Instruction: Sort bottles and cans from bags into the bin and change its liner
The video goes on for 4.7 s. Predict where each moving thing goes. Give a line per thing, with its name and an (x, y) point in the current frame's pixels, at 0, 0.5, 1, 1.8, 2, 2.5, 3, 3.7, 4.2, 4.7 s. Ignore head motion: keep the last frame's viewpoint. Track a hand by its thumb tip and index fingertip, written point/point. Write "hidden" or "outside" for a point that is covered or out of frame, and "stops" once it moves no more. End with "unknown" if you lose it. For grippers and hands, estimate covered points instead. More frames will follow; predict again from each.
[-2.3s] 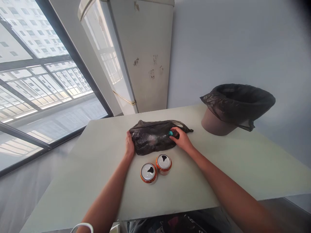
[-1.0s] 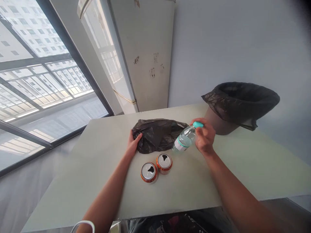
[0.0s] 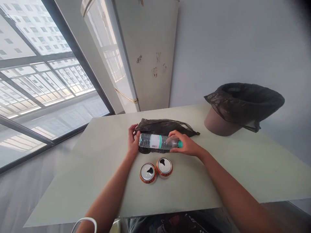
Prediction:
black plastic bag: (161, 129) (161, 141) (168, 130) (164, 135) (164, 136) (156, 144) (157, 141) (154, 135) (157, 135) (157, 134)
clear plastic bottle with teal cap: (158, 142) (133, 131) (102, 127) stops
orange soda can: (148, 173) (148, 173) (148, 173) (148, 173) (148, 177) (123, 129) stops
left hand: (140, 132)/(137, 126) (145, 137)/(144, 134) (145, 135)/(144, 132) (143, 139)/(146, 134) (142, 139)/(146, 134) (141, 139)/(145, 134) (139, 133)/(140, 133) (135, 130)/(137, 133) (138, 130)/(140, 129) (137, 130)/(141, 131)
right hand: (170, 152)/(168, 138) (135, 131)/(141, 120) (95, 129)/(93, 117) (156, 195)/(144, 175) (153, 184)/(145, 179) (121, 130)/(120, 123) (123, 129)/(123, 119) (156, 132)/(155, 124) (156, 137)/(153, 133) (161, 134)/(161, 127)

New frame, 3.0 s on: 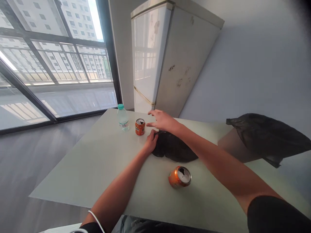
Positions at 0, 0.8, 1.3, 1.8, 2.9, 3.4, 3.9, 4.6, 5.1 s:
black plastic bag: (174, 148) (172, 141) (174, 142) (174, 140) (183, 143) stops
clear plastic bottle with teal cap: hidden hidden hidden (190, 135) hidden (118, 143) (112, 142) stops
orange soda can: (180, 177) (180, 177) (180, 177) (180, 177) (180, 177) (180, 177) (180, 177) (175, 168) (140, 143)
left hand: (157, 135)/(157, 135) (155, 131)/(155, 135) (157, 132)/(157, 131) (158, 131)/(158, 133) (167, 150)/(168, 150) (166, 149)/(167, 150) (167, 148)/(167, 149) (167, 147)/(168, 148) unknown
right hand: (148, 127)/(149, 117) (174, 139)/(175, 131) (173, 143)/(170, 138) (176, 141)/(178, 135) unknown

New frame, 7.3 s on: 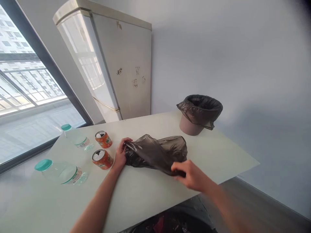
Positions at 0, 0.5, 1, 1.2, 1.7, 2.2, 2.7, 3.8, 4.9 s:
black plastic bag: (155, 153) (170, 155) (168, 154) (171, 157) (173, 158) (171, 164) (171, 164) (180, 153) (184, 140)
left hand: (129, 144)/(130, 141) (156, 154)/(164, 150) unknown
right hand: (173, 172)/(175, 174) (177, 178)/(181, 174) (187, 167)/(190, 171) (188, 158)/(191, 167) (197, 147)/(198, 158) (186, 151)/(183, 151) (182, 149)/(180, 142) (209, 119)/(205, 117) (228, 129)/(225, 126)

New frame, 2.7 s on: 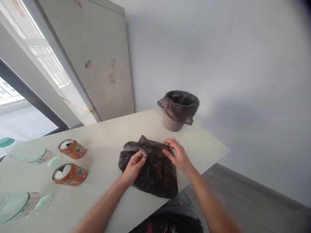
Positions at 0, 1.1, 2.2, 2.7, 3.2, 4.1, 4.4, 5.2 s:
black plastic bag: (152, 168) (158, 158) (164, 141) (167, 141) (159, 151) (161, 154) (162, 154) (157, 158)
left hand: (148, 157)/(149, 156) (140, 150)/(142, 136) (134, 130)/(132, 128) (133, 128)/(133, 134) (135, 134)/(136, 140) (132, 140)/(134, 143) (133, 141)/(134, 147) (129, 141)/(130, 145)
right hand: (163, 150)/(161, 142) (186, 116)/(184, 115) (205, 125)/(203, 122) (208, 124)/(208, 124) (172, 139)/(171, 139) (176, 142)/(173, 138) (191, 133)/(188, 128) (171, 149)/(171, 146)

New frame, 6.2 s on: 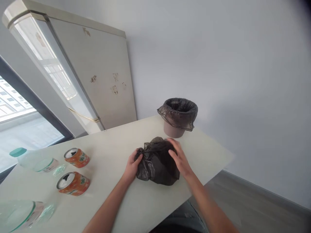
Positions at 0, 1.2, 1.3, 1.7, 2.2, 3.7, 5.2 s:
black plastic bag: (157, 162) (163, 155) (164, 155) (160, 155) (159, 155) (147, 158) (140, 158)
left hand: (143, 153)/(144, 150) (128, 151)/(129, 148) (130, 153)/(130, 149) (124, 152)/(122, 143) (125, 151)/(121, 140) (140, 157)/(143, 146) (121, 150)/(124, 149)
right hand: (168, 150)/(169, 139) (193, 142)/(191, 144) (194, 143)/(191, 144) (192, 143)/(187, 147) (193, 142)/(184, 147) (151, 160)/(154, 148) (165, 150)/(160, 151)

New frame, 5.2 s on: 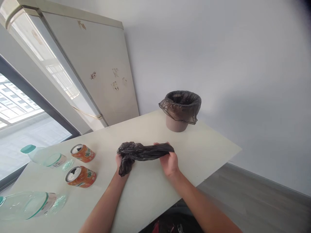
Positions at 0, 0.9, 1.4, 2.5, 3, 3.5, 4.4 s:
black plastic bag: (142, 153) (163, 152) (166, 149) (154, 152) (146, 156) (143, 152) (140, 156)
left hand: (124, 146)/(127, 145) (125, 144)/(124, 144) (121, 145)/(120, 144) (149, 154)/(149, 148) (146, 152)/(145, 147) (139, 147)/(143, 147) (141, 149)/(144, 148)
right hand: (167, 144)/(162, 146) (201, 144)/(201, 143) (214, 146)/(213, 147) (164, 156)/(157, 152) (147, 159)/(143, 154) (140, 147)/(139, 148) (135, 161)/(132, 153)

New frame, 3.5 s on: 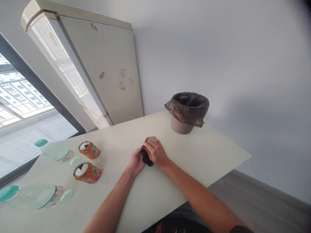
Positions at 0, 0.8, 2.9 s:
left hand: (144, 147)/(148, 147) (146, 149)/(148, 148) (212, 162)/(213, 165)
right hand: (145, 147)/(144, 148) (140, 160)/(138, 153) unknown

